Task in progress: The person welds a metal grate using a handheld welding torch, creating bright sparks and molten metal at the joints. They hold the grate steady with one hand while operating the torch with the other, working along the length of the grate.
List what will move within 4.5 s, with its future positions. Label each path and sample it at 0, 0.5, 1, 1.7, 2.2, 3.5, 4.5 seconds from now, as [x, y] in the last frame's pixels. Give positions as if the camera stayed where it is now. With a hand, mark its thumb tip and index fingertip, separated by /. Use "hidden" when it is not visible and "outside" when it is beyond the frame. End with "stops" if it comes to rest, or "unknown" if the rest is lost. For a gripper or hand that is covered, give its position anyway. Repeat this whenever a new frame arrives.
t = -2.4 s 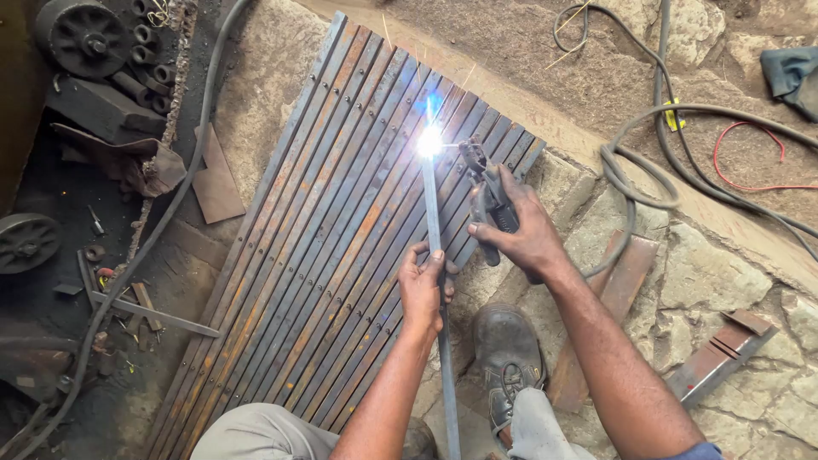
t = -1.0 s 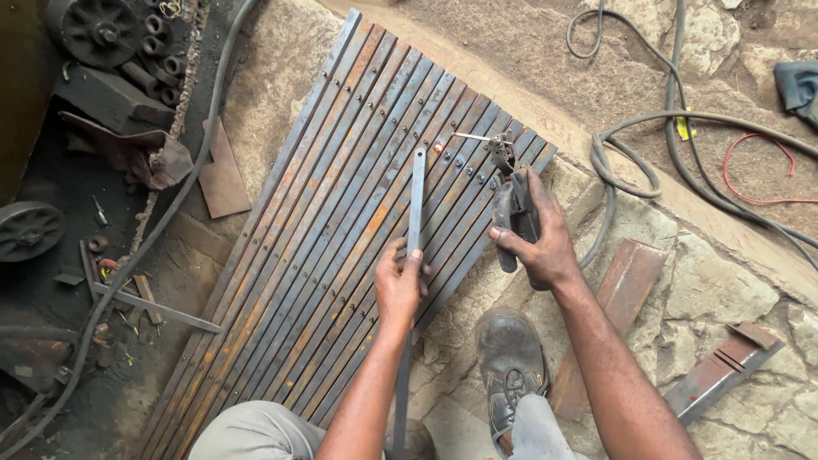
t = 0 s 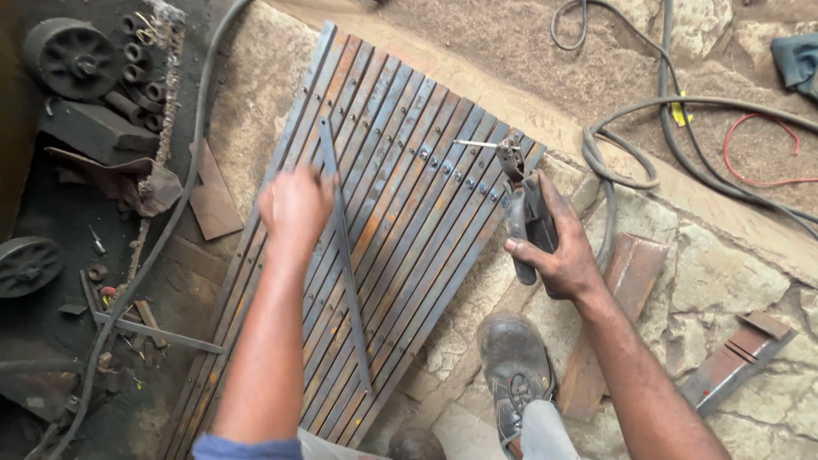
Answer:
black welding electrode holder: [527, 215] [511, 211] [502, 207] [488, 208] [491, 204] [496, 203] [577, 263]
left hand: [338, 181]/[316, 193] [451, 91]/[454, 78] [452, 95]/[454, 86] [457, 102]/[454, 93] [451, 95]/[453, 94] [457, 99]/[456, 88] [356, 212]/[346, 201]
right hand: [512, 246]/[546, 177] [495, 247]/[526, 173] [486, 240]/[517, 172] [473, 238]/[501, 167] [474, 233]/[497, 163] [479, 237]/[509, 167] [559, 297]/[600, 227]

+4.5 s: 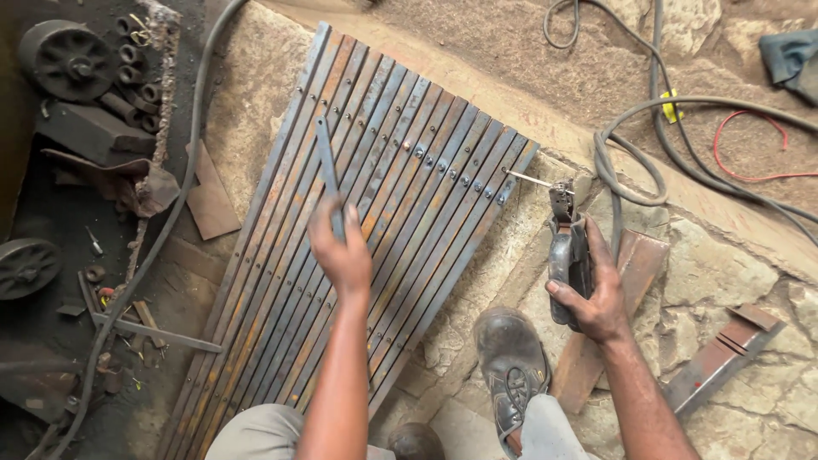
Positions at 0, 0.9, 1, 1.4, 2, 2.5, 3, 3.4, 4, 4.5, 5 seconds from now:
black welding electrode holder: [567, 256] [754, 417] [779, 441] outside outside [615, 244] [544, 205] [518, 213] [492, 219] [487, 221] [484, 219]
flat grey metal strip with hole: [343, 249] [349, 266] [349, 266] [349, 266] [349, 266] [349, 266] [349, 266] [349, 266] [349, 266] hidden hidden
left hand: [352, 211]/[342, 199] [298, 416]/[282, 403] [307, 432]/[289, 418] outside [341, 412]/[334, 388] [382, 230]/[372, 220] [432, 223]/[404, 192] [428, 108]/[427, 75] [440, 110]/[443, 99] [445, 111]/[450, 102] [447, 113]/[449, 105]
right hand: [551, 289]/[589, 221] [771, 454]/[792, 364] outside outside outside [599, 261]/[627, 163] [533, 219]/[551, 147] [500, 225]/[529, 163] [478, 240]/[510, 183] [473, 242]/[504, 181] [470, 243]/[503, 182]

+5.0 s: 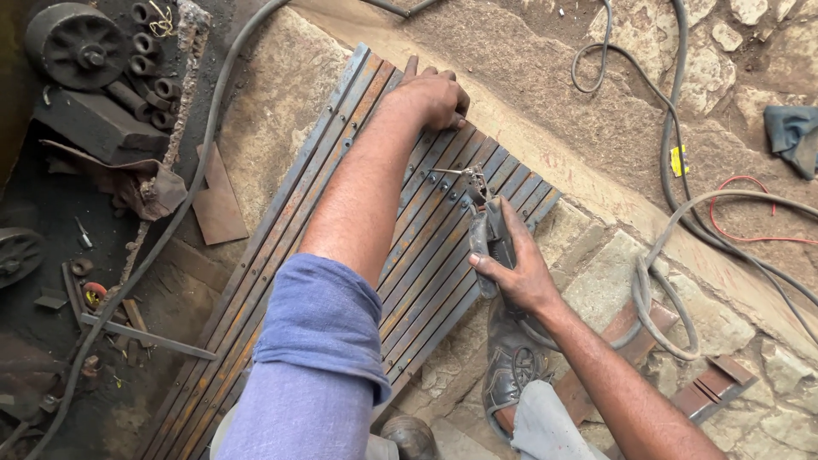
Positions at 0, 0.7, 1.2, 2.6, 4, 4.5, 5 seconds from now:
left hand: [463, 127]/[463, 118] [434, 125]/[464, 123] [441, 127]/[454, 126] [460, 127]/[458, 118] [445, 120]/[459, 122] [455, 127]/[453, 121] [457, 124]/[454, 117]
right hand: [475, 259]/[508, 201] [464, 264]/[497, 197] [462, 261]/[483, 196] [481, 266]/[515, 196] [467, 262]/[497, 194] [467, 261]/[498, 189] [480, 260]/[510, 192]

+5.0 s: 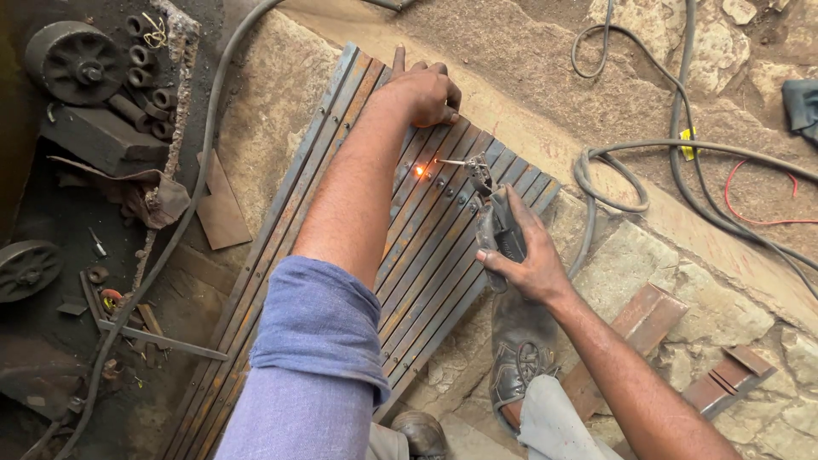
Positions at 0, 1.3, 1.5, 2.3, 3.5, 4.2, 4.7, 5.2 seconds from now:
black welding electrode holder: [496, 224] [481, 220] [478, 220] [471, 216] [463, 211] [499, 217] [637, 225] [588, 213]
left hand: [457, 120]/[454, 113] [443, 115]/[447, 102] [445, 117]/[448, 108] [442, 112]/[446, 106] [415, 113]/[441, 109] [438, 116]/[442, 106] [439, 112]/[440, 81] [376, 199]/[369, 185]
right hand: [482, 256]/[512, 187] [469, 252]/[498, 184] [464, 251]/[495, 182] [457, 247]/[486, 181] [452, 242]/[477, 173] [485, 246]/[511, 177] [649, 225]/[646, 182] [589, 214]/[595, 161]

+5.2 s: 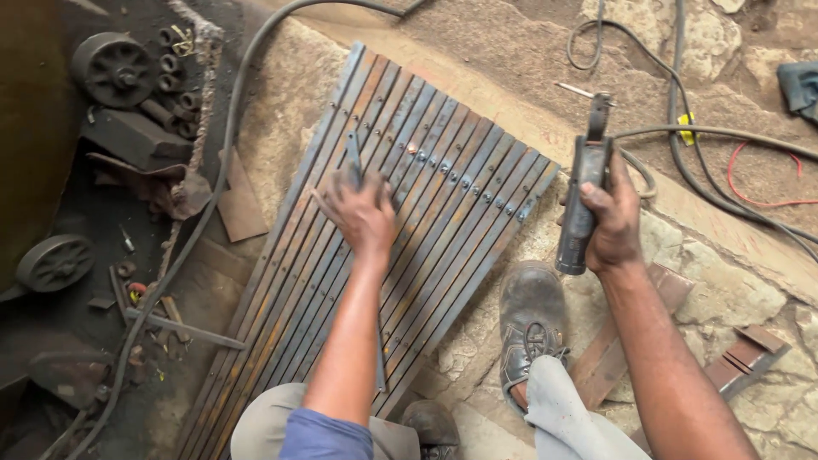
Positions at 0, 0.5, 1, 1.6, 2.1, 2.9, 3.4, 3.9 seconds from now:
black welding electrode holder: [585, 189] [515, 188] [472, 181] [460, 186] [455, 184] [460, 185] [482, 173] [463, 174]
left hand: [384, 187]/[377, 175] [406, 206]/[377, 179] [403, 206]/[376, 181] [406, 211]/[375, 182] [408, 211]/[373, 180] [410, 211]/[379, 183] [368, 188]/[330, 180] [374, 188]/[332, 183]
right hand: [584, 188]/[592, 140] [502, 197]/[528, 142] [453, 202]/[483, 141] [442, 206]/[468, 148] [436, 201]/[458, 144] [441, 206]/[467, 146] [465, 190]/[494, 131] [445, 197]/[471, 133]

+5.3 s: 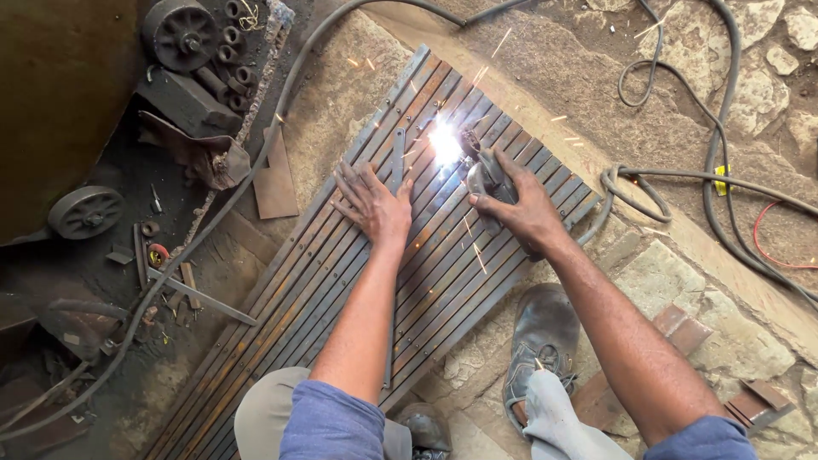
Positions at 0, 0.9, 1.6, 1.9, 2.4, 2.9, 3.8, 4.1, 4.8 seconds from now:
black welding electrode holder: [489, 185] [546, 194] [550, 207] [612, 217] outside outside [771, 356] [622, 246] [486, 187]
left hand: [411, 185]/[369, 165] [409, 182]/[368, 172] [409, 185]/[346, 169] [408, 183]/[346, 171] [372, 228]/[325, 226] [346, 347]/[325, 310] [253, 292]/[242, 271] [326, 164]/[319, 148] [456, 65]/[463, 62]
right hand: [473, 205]/[502, 152] [534, 205]/[561, 153] [540, 209]/[562, 158] [626, 219]/[621, 160] outside outside outside/[799, 287] [649, 239]/[622, 165] [469, 200]/[505, 143]

